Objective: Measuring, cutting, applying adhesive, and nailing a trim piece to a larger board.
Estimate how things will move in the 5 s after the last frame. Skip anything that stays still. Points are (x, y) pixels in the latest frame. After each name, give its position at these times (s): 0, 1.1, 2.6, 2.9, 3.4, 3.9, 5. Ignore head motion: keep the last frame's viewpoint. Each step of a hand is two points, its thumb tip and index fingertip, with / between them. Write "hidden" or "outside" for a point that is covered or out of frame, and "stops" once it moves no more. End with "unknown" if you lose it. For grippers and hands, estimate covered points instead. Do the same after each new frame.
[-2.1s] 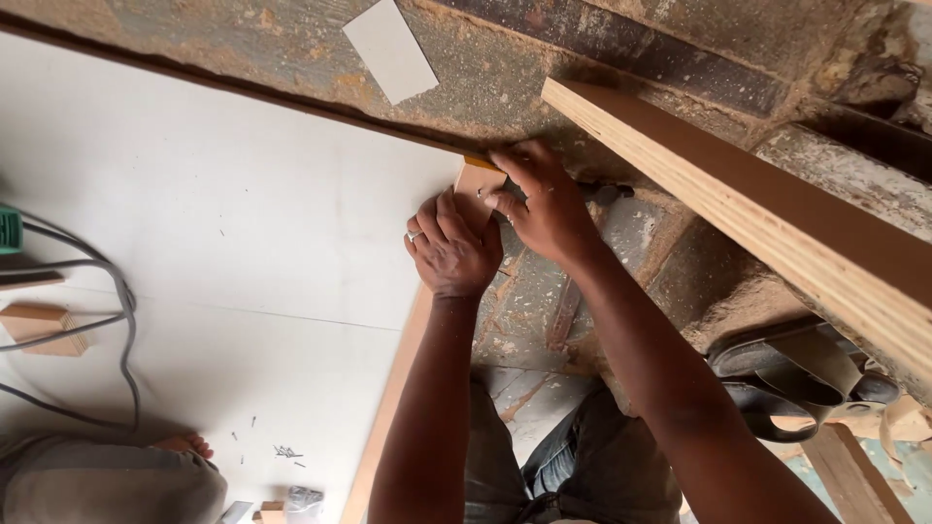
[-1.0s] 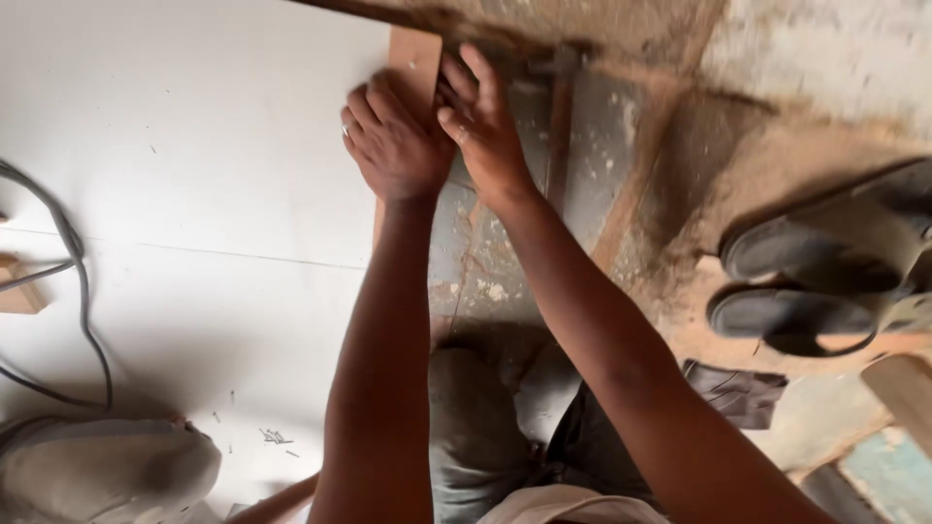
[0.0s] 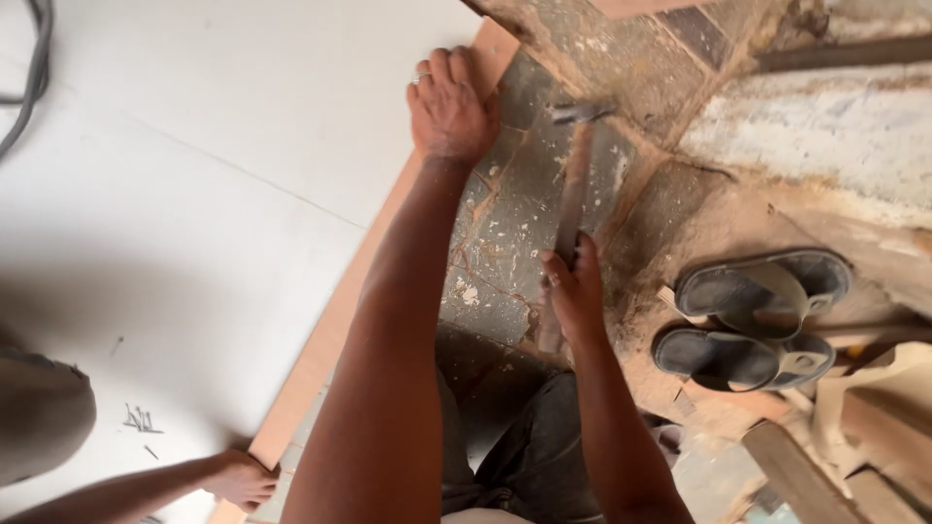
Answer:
wooden-handled hammer: (571, 211) (528, 139) (563, 158) (557, 162) (549, 169) (531, 193) (530, 143)
left hand: (487, 92)/(451, 53) (484, 95)/(453, 54) (494, 101)/(463, 57) (493, 99)/(460, 56) (479, 100)/(450, 55) (464, 101)/(439, 57) (474, 98)/(439, 63)
right hand: (543, 249)/(553, 236) (529, 214)/(543, 211) (493, 72)/(512, 42) (495, 95)/(518, 66) (524, 212)/(561, 184) (527, 215)/(541, 186) (524, 199)/(562, 156)

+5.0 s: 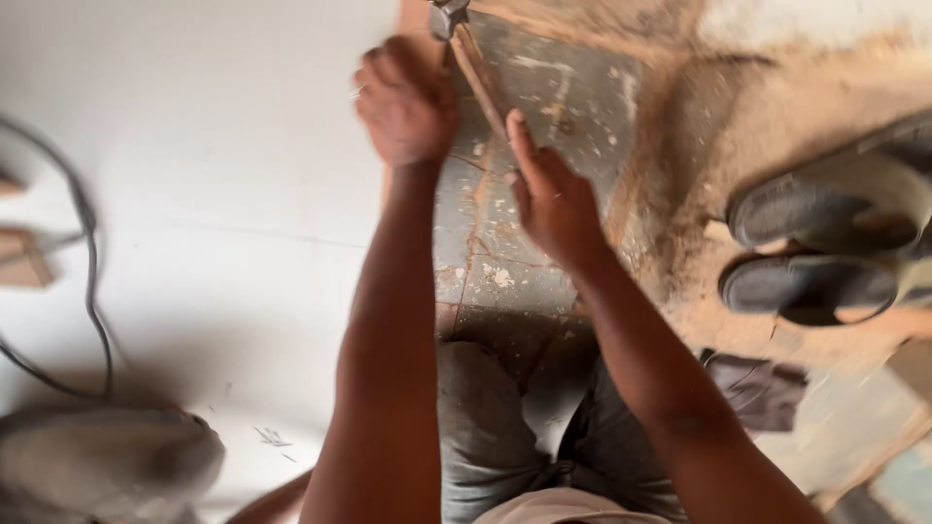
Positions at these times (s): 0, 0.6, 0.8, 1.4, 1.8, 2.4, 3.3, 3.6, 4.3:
wooden-handled hammer: (492, 105) (533, 185) (524, 185) (530, 226) (528, 164) (538, 153) (529, 179) (536, 199) (518, 221)
left hand: (429, 69)/(377, 47) (440, 81)/(383, 55) (436, 83)/(381, 56) (439, 85)/(386, 48) (448, 82)/(391, 52) (415, 237)/(401, 222) (247, 372)/(250, 362) (368, 242)/(366, 235) unknown
right hand: (506, 172)/(524, 112) (520, 217)/(545, 160) (509, 138)/(513, 104) (459, 73)/(464, 18) (505, 184)/(530, 135) (527, 199)/(558, 172) (509, 228)/(540, 201) (522, 247)/(541, 218) (540, 320)/(553, 303)

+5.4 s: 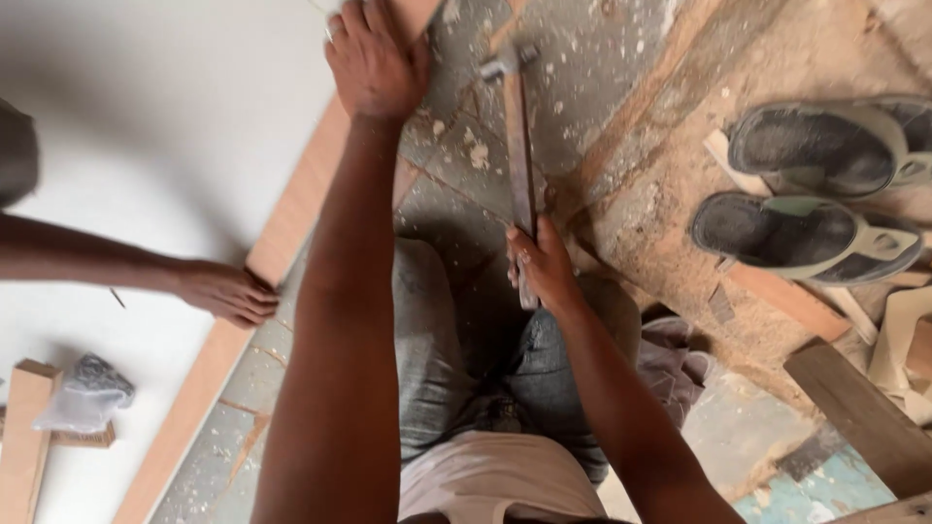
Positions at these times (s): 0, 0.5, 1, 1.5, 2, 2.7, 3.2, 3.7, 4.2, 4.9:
wooden-handled hammer: (520, 167) (509, 163) (508, 155) (517, 129) (517, 129) (517, 129) (490, 174) (467, 104) (466, 98) (468, 111)
right hand: (513, 232)/(515, 234) (506, 220)/(506, 219) (507, 215)/(522, 196) (443, 47)/(464, 4) (441, 44)/outside (455, 48)/(490, 10) (473, 140)/(494, 120) (453, 94)/(500, 50) (451, 88)/(498, 39) (457, 92)/(498, 52)

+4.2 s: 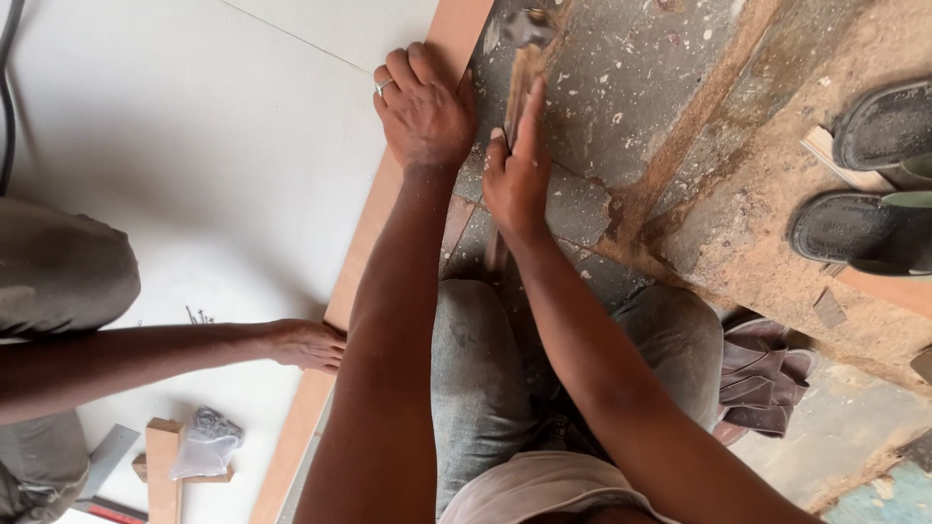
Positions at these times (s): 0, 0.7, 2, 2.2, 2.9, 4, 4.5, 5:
wooden-handled hammer: (513, 134) (516, 143) (561, 149) (561, 149) (565, 176) outside outside outside
left hand: (467, 71)/(412, 42) (467, 73)/(412, 47) (469, 77)/(415, 53) (465, 75)/(413, 52) (465, 76)/(410, 51) (453, 76)/(418, 41) (448, 93)/(411, 59) (451, 93)/(411, 57)
right hand: (496, 125)/(543, 71) (502, 127)/(542, 75) (484, 58)/(487, 36) (495, 63)/(502, 70) (556, 209)/(560, 190) (700, 155)/(729, 125) (677, 181)/(721, 159) (642, 189)/(687, 167)

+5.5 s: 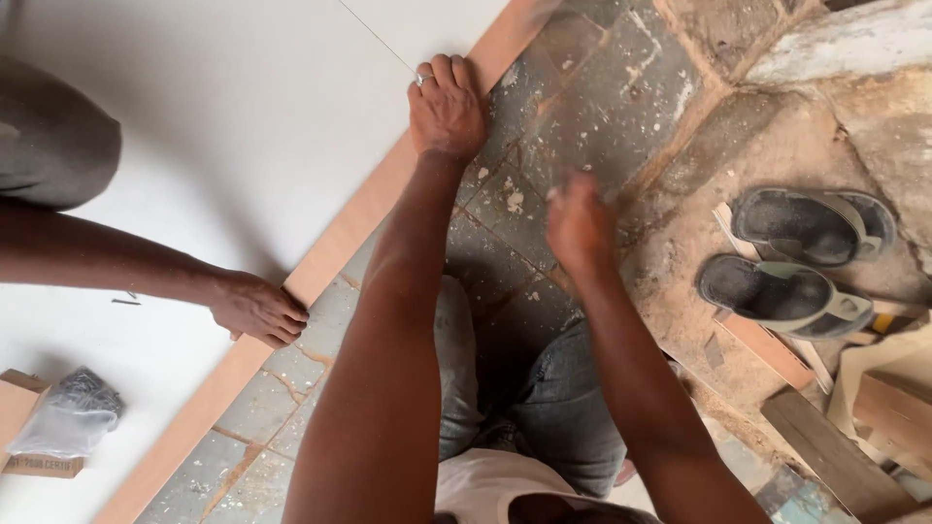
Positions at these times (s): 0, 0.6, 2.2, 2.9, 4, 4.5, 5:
wooden-handled hammer: (561, 116) (589, 286) (553, 220) (511, 178) (550, 220) stops
left hand: (473, 99)/(450, 62) (362, 247)/(347, 229) (425, 111)/(417, 117) (428, 115)/(432, 108) (421, 145)/(382, 135) unknown
right hand: (560, 189)/(575, 175) (577, 347)/(580, 331) (553, 298)/(562, 287) (529, 243)/(545, 230) (537, 267)/(540, 264) stops

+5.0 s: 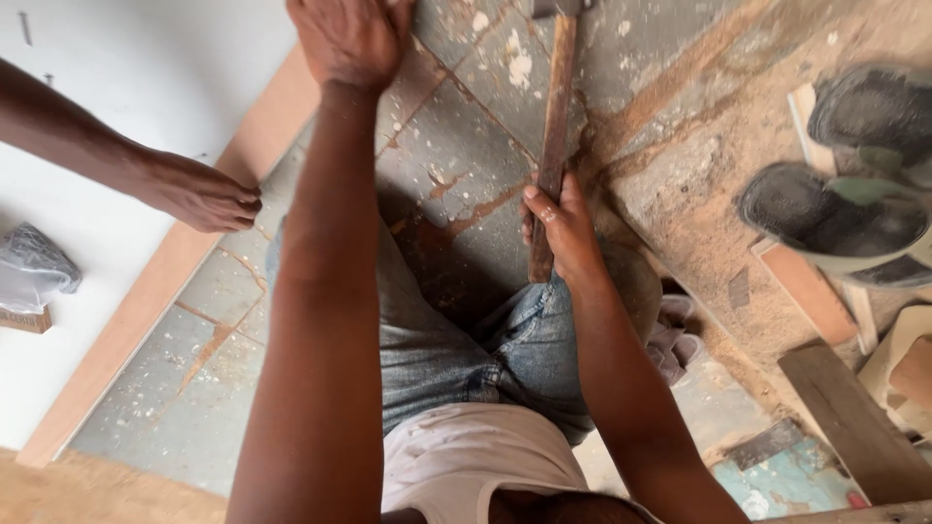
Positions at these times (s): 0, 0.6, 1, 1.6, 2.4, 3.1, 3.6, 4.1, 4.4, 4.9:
wooden-handled hammer: (555, 128) (635, 63) outside (775, 107) (519, 51) (485, 208) (482, 217) (470, 199) (437, 176) (399, 126)
small steel nail: hidden hidden hidden hidden hidden (53, 134) (178, 90) (285, 54) (287, 55) (294, 56)
right hand: (527, 193)/(534, 182) (537, 166)/(579, 134) (561, 105)/(603, 78) (523, 116)/(546, 97) (522, 166)/(550, 148) (488, 256)/(500, 255) (482, 276)/(494, 270) (475, 264)/(486, 257) (448, 254)/(462, 241) (430, 209)/(445, 197)

